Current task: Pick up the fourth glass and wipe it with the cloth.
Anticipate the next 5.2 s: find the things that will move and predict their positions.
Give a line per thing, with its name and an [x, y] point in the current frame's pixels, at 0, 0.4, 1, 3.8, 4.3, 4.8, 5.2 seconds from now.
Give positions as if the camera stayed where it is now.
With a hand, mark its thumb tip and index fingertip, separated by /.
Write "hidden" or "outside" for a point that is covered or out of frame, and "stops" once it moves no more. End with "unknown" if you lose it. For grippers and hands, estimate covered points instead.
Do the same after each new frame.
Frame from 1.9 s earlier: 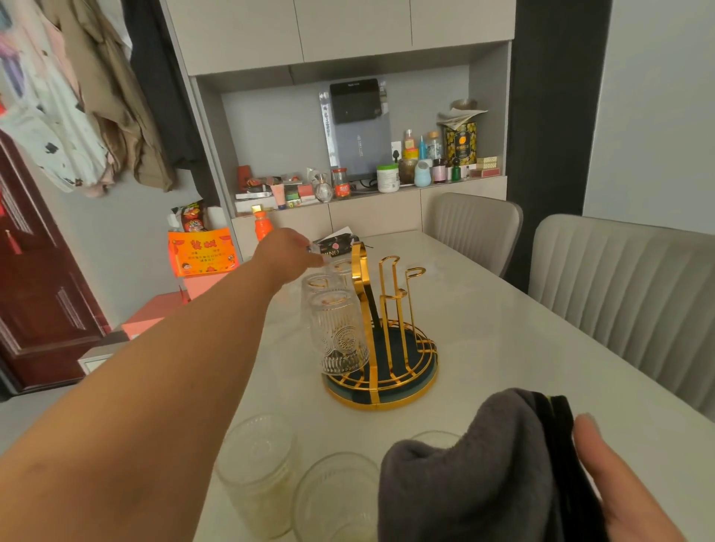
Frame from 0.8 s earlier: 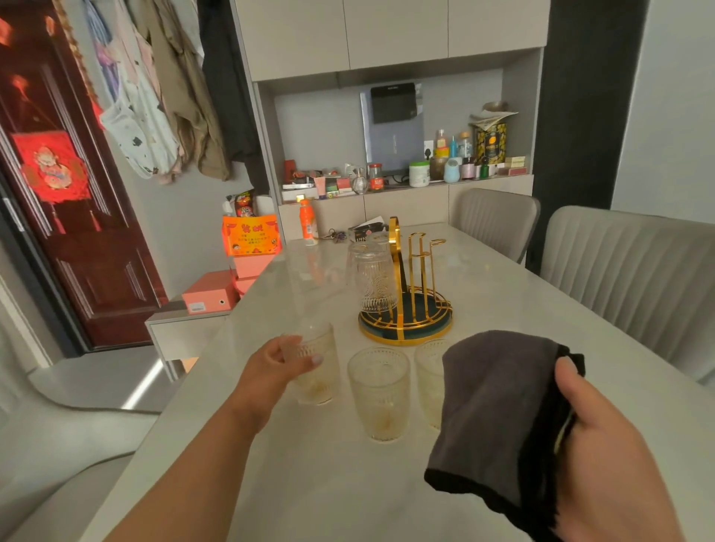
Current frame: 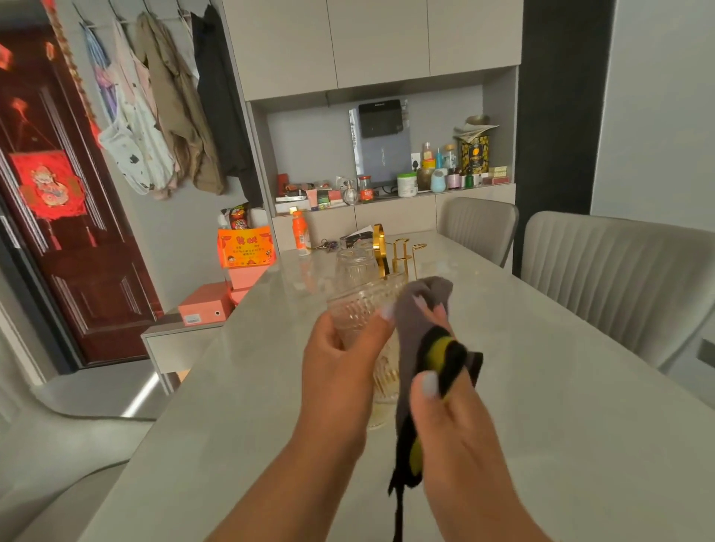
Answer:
gray cloth with black trim: [425, 363] [418, 392] [474, 375] hidden hidden [536, 315] [470, 382]
clear embossed drinking glass: [369, 335] [372, 308] [420, 342] hidden hidden [412, 396] [410, 410]
left hand: [408, 306]/[381, 307] [400, 311]/[402, 317] [442, 302]/[401, 286] unknown
right hand: [420, 354]/[406, 306] [401, 383]/[414, 288] [469, 340]/[459, 314] unknown

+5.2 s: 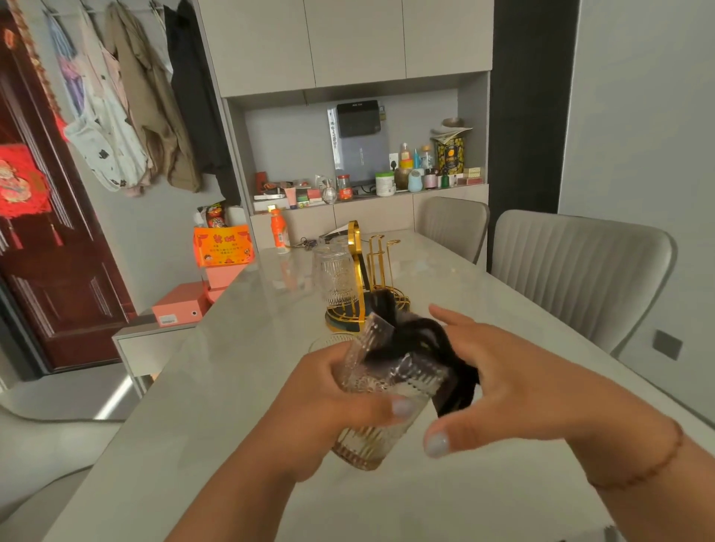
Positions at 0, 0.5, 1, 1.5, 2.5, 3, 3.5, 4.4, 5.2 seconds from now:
gray cloth with black trim: [419, 352] [412, 364] [385, 380] [369, 346] [378, 321] [391, 328] [375, 327] [377, 322] [388, 345]
clear embossed drinking glass: [382, 397] [378, 403] [385, 375] [380, 338] [379, 317] [385, 321] [380, 322] [378, 315] [390, 342]
left hand: [410, 415]/[410, 366] [400, 429]/[415, 381] [393, 337]/[423, 349] [361, 304]/[383, 335] [369, 302]/[368, 293] [381, 295]/[370, 285] [362, 286]/[371, 298] [376, 305]/[361, 262] [413, 409]/[368, 269]
right hand: [418, 468]/[373, 387] [459, 434]/[405, 354] [412, 417]/[383, 400] [411, 419]/[354, 351] [404, 429]/[353, 345] [416, 349]/[347, 326] [402, 452]/[342, 335] [383, 405]/[346, 346] [392, 395]/[361, 347]

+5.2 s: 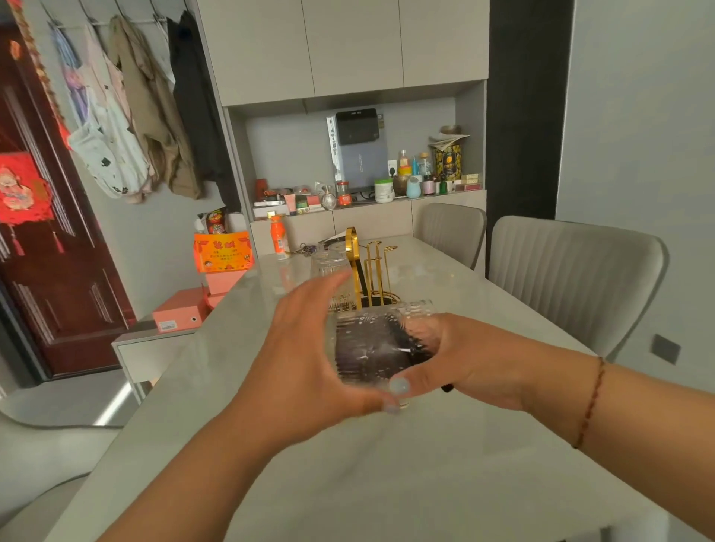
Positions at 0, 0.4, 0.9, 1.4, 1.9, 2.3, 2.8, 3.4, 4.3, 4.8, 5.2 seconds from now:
gray cloth with black trim: [380, 349] [393, 341] [377, 334] [384, 306] [385, 315] [402, 314] [405, 317] [409, 318] [450, 286] [449, 330] [445, 337]
clear embossed drinking glass: [382, 346] [384, 342] [373, 337] [358, 318] [381, 329] [401, 331] [403, 330] [405, 337] [353, 348] [369, 329] [364, 336]
left hand: [404, 412]/[362, 275] [378, 395]/[357, 312] [370, 384]/[346, 317] [385, 363]/[336, 293] [425, 377]/[394, 331] [420, 353]/[412, 324] [399, 353]/[446, 347] [397, 347]/[452, 351] [344, 358]/[393, 327] [409, 355]/[387, 312] [410, 362]/[377, 313]
right hand: [383, 398]/[354, 351] [404, 393]/[375, 340] [384, 279]/[373, 331] [410, 257]/[389, 267] [401, 239]/[419, 297] [399, 226]/[432, 283] [402, 232]/[417, 275] [416, 238]/[406, 278] [490, 227]/[467, 249] [470, 327]/[449, 297] [458, 335]/[429, 314]

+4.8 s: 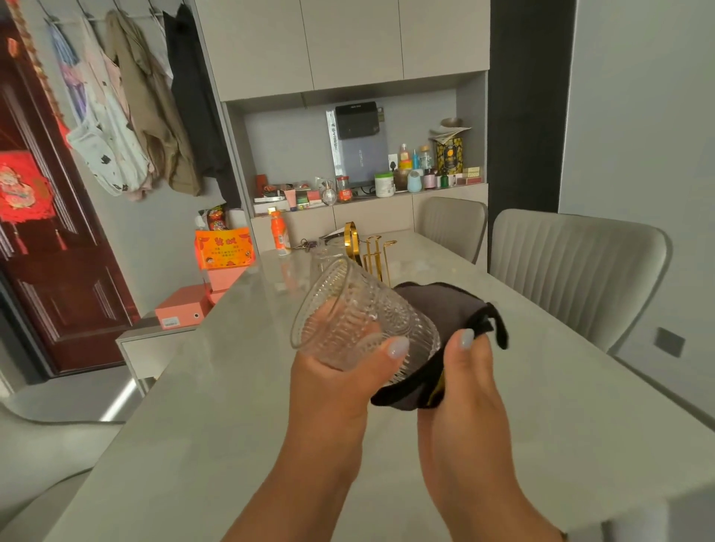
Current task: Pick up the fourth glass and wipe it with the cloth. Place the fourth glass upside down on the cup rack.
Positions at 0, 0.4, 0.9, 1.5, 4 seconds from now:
gray cloth with black trim: [445, 324] [442, 332] [430, 374] [429, 416] hidden
clear embossed drinking glass: [364, 324] [360, 332] [356, 329] [371, 334] [376, 208]
left hand: [404, 349]/[383, 307] [405, 357]/[373, 308] [402, 357]/[372, 312] [434, 377]/[373, 299] [389, 194]/[368, 179]
right hand: [465, 321]/[445, 291] [455, 330]/[426, 309] [437, 345]/[407, 324] [447, 374]/[409, 347] unknown

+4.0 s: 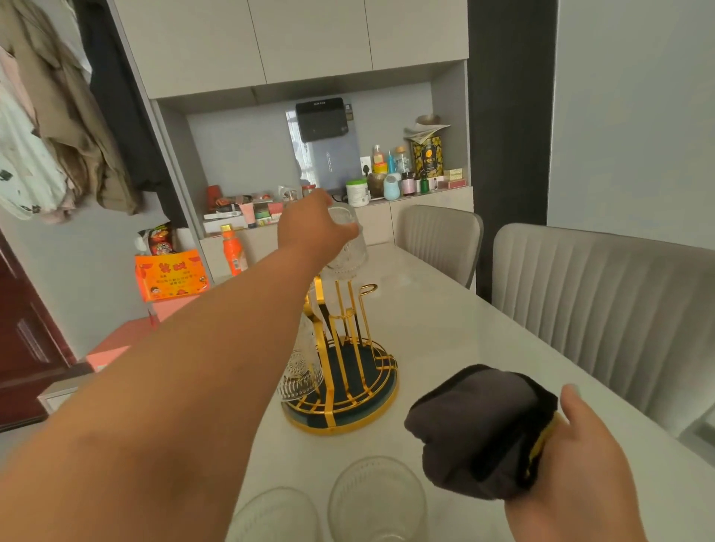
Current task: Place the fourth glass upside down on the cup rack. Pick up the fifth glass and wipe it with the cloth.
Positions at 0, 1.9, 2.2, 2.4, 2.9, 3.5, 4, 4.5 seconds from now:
gray cloth with black trim: hidden hidden hidden [558, 532] outside outside outside outside
clear embossed drinking glass: [344, 242] [352, 310] stops
clear embossed drinking glass: [379, 508] [379, 508] [379, 508] [379, 508] [386, 506] outside outside outside
left hand: [362, 221]/[331, 199] [359, 244]/[320, 280] [345, 379]/[325, 358] outside/[354, 430] outside/[365, 464] outside/[381, 466] outside unknown

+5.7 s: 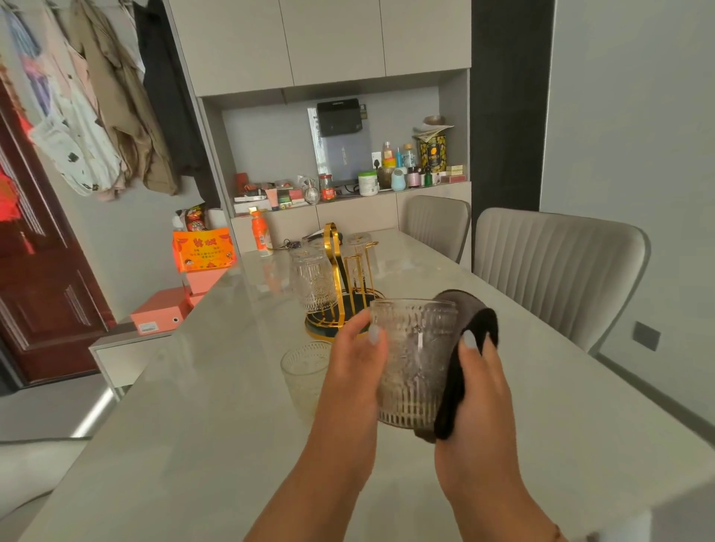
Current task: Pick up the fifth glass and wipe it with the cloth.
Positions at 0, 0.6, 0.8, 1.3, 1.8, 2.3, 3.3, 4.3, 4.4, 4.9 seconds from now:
gray cloth with black trim: [460, 346] [453, 353] [436, 327] [428, 393] [388, 341] [406, 376] [381, 361] [398, 349] [391, 354] [383, 351]
clear embossed drinking glass: [412, 362] [406, 365] [379, 361] [361, 363] [373, 410] [379, 415] [375, 354] [390, 341] [382, 344] [382, 344]
left hand: [397, 321]/[393, 307] [408, 345]/[386, 324] [437, 375]/[395, 320] [372, 338]/[372, 315] [393, 400]/[397, 370] [420, 413]/[424, 382] [350, 318]/[379, 373] [381, 352]/[374, 311] [382, 368]/[371, 321] [365, 352]/[361, 321]
right hand: [451, 326]/[442, 300] [443, 335]/[437, 309] [423, 340]/[415, 305] [443, 350]/[417, 337] [400, 360]/[392, 354] [418, 445]/[396, 392] [399, 441]/[377, 380] [414, 419]/[374, 359] [400, 440]/[388, 386] [398, 383]/[338, 356]

